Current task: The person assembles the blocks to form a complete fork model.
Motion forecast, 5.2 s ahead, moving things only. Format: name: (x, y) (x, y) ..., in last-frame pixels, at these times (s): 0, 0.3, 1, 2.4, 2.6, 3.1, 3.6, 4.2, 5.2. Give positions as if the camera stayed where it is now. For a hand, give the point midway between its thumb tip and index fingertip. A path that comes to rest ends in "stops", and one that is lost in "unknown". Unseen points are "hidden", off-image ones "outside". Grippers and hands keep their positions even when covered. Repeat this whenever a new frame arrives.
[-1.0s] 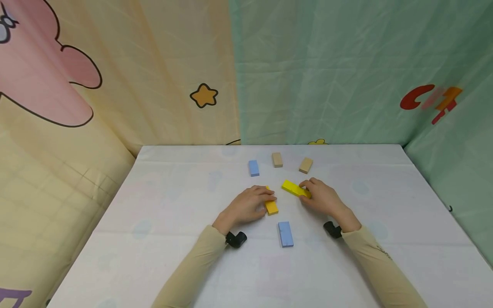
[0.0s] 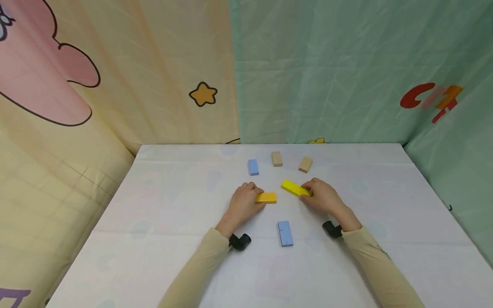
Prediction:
long orange-yellow block: (263, 198) (266, 201) (276, 200) (277, 197) stops
long bright yellow block: (296, 189) (296, 189) (296, 188) (279, 179) stops
left hand: (262, 198) (261, 202) (276, 201) (279, 206) (279, 205) (279, 204) stops
right hand: (301, 194) (301, 194) (301, 195) (284, 180) (282, 180) (282, 178) (282, 179) (282, 179) (293, 203)

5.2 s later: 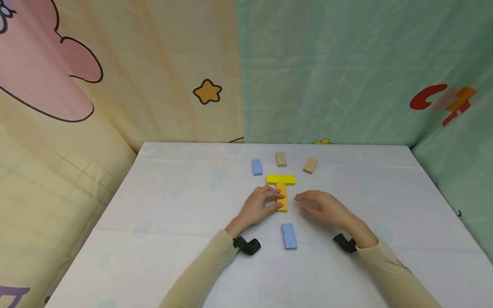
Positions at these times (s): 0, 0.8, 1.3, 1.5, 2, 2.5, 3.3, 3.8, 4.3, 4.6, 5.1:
larger blue block: (289, 236) (289, 236) (285, 229) (285, 226) (283, 223) stops
left hand: (282, 203) (282, 202) (282, 202) (282, 202) (282, 201) (281, 201) (282, 209) (284, 213) stops
right hand: (297, 205) (293, 244) (288, 237) (286, 234) (285, 230) (284, 229) (289, 226) (289, 222) (287, 220) (291, 204) (309, 173)

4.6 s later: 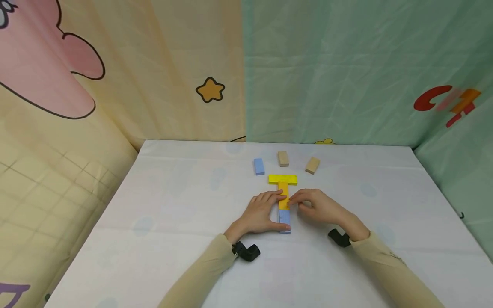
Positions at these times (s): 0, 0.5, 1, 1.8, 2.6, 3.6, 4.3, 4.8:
small tan wooden block: (313, 165) (312, 165) (305, 166) (294, 167) (293, 167) hidden hidden hidden
right hand: (293, 204) (312, 173) (303, 174) (294, 175) (293, 176) (286, 163) (283, 169) (283, 173)

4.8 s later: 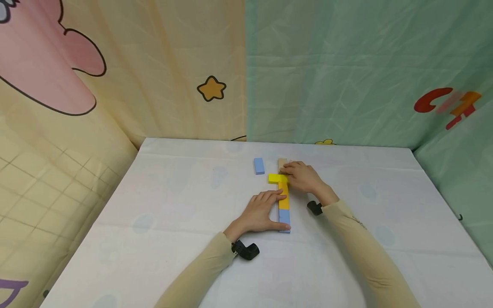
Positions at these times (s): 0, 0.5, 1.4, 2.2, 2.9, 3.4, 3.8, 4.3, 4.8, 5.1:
small blue block: (259, 166) (259, 166) (259, 166) (259, 166) (259, 166) (259, 166) (259, 166) (265, 166) (270, 166) (271, 166)
right hand: (283, 173) (284, 175) (281, 181) stops

